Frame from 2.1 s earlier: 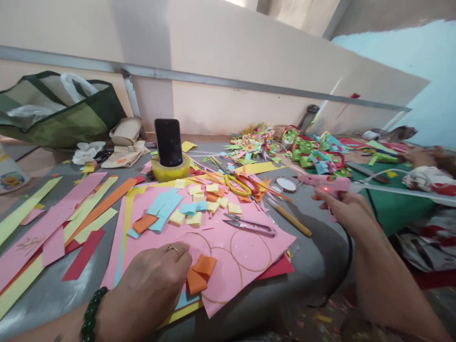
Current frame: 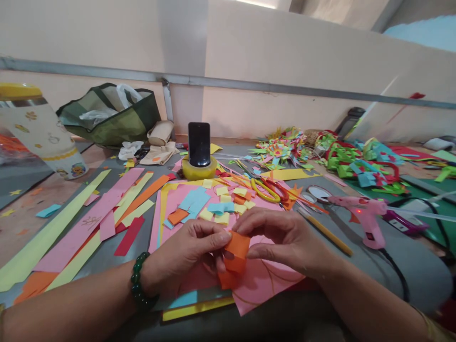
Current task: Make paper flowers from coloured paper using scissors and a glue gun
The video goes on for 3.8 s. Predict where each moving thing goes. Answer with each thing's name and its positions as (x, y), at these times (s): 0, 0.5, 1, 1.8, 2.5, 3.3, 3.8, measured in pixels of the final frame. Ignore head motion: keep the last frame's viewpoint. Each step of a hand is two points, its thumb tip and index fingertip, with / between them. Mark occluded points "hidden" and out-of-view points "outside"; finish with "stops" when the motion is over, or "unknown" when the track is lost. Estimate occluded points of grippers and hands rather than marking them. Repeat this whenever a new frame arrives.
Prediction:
pink paper flower disc with orange petals: (225, 269) (225, 269) (225, 269) (222, 265) (221, 264) (221, 264) (219, 261)
folded orange paper petal: (237, 247) (235, 244) (238, 235) (234, 252) stops
left hand: (234, 234)/(234, 250) (239, 240)/(233, 259) (231, 229)/(232, 252) (217, 252)/(228, 253) (208, 249)/(223, 241) (204, 249)/(220, 240) (207, 245)/(217, 227)
right hand: (247, 253)/(238, 237) (240, 251)/(234, 229) (245, 244)/(241, 237) (239, 252)/(233, 255) (241, 249)/(230, 256) (248, 247)/(232, 257) (236, 250)/(235, 238)

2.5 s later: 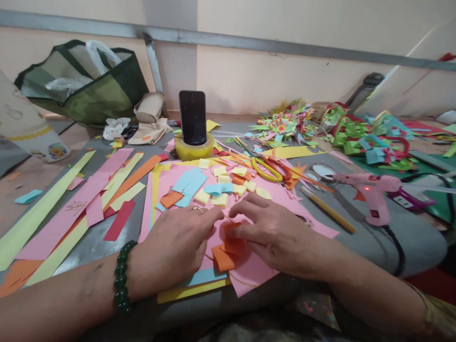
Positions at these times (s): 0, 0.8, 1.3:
left hand: (205, 232)/(222, 223) (201, 232)/(218, 222) (204, 228)/(215, 209)
right hand: (241, 231)/(229, 238) (248, 228)/(231, 239) (235, 232)/(234, 220)

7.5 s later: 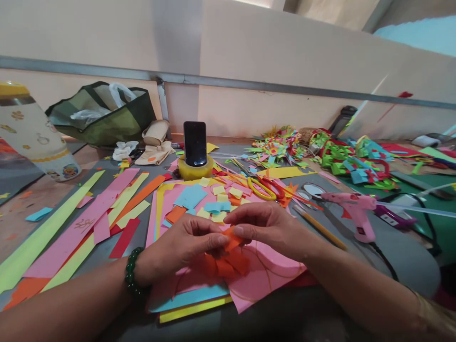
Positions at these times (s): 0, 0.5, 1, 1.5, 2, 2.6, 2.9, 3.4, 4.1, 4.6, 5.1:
folded orange paper petal: (232, 237) (224, 247) (234, 235) (235, 243) (235, 243) (235, 246) (237, 246) (237, 248) (236, 250) (240, 246) (241, 245)
left hand: (232, 239)/(229, 251) (220, 240)/(225, 248) (219, 237)/(224, 237) (207, 249)/(227, 254) (211, 259)/(230, 261) (209, 256)/(229, 249) (208, 258)/(226, 253) (209, 258)/(224, 256) (208, 259)/(222, 257) (208, 256)/(227, 256) (206, 258)/(218, 265)
right hand: (236, 229)/(225, 224) (236, 231)/(235, 231) (241, 245)/(238, 239) (242, 249)/(240, 251) (247, 250)/(238, 252) (244, 244)/(231, 254) (254, 238)/(237, 246) (251, 241)/(238, 253) (243, 244)/(236, 257) (264, 242)/(246, 249) (260, 246)/(245, 251)

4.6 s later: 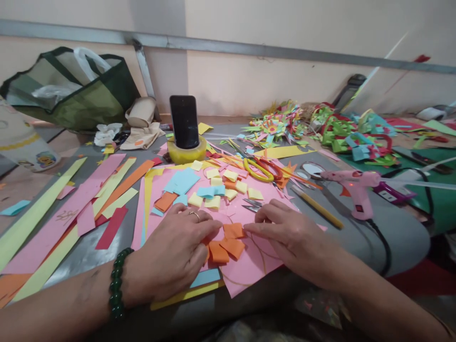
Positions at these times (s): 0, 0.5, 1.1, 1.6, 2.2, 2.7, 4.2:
pink paper flower disc with orange petals: (217, 238) (218, 239) (218, 239) (217, 240) (216, 239) (218, 225) (212, 243)
folded orange paper petal: (233, 248) (232, 248) (232, 247) (236, 249) (234, 248) (223, 243) hidden
folded orange paper petal: (234, 231) (234, 230) (234, 230) (232, 234) (234, 231) (234, 231) (211, 257)
left hand: (200, 243)/(221, 241) (198, 244)/(212, 250) (197, 243)/(216, 248) (197, 241)/(213, 248) (194, 242)/(214, 246) (193, 214)/(214, 206) (199, 244)/(210, 251)
right hand: (260, 225)/(241, 232) (256, 229)/(240, 234) (252, 233)/(240, 219) (245, 232)/(230, 239) (252, 226)/(237, 221) (247, 234)/(240, 223) (316, 201)/(311, 204)

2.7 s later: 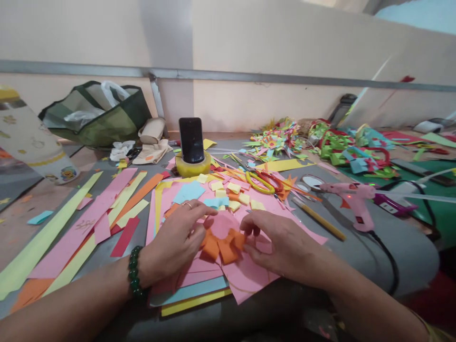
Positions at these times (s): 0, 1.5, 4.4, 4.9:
pink hot glue gun: (354, 195) (354, 195) hidden (381, 184)
pink paper flower disc with orange petals: (223, 235) (218, 251) stops
folded orange paper petal: (238, 240) (217, 265) stops
left hand: (201, 223)/(219, 217) (206, 252)/(217, 260) (211, 255)/(213, 261) (210, 256)/(217, 263)
right hand: (251, 244)/(244, 233) (313, 212)/(309, 215) unknown

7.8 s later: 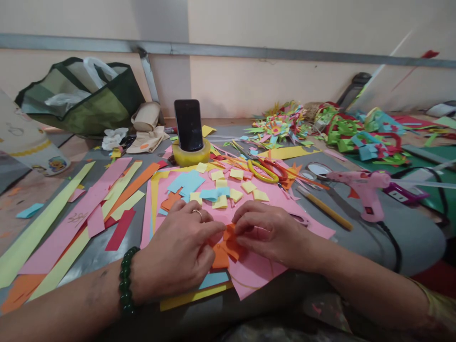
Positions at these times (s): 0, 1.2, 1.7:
left hand: (206, 244)/(219, 245) (200, 246)/(217, 235) (200, 239)/(219, 225)

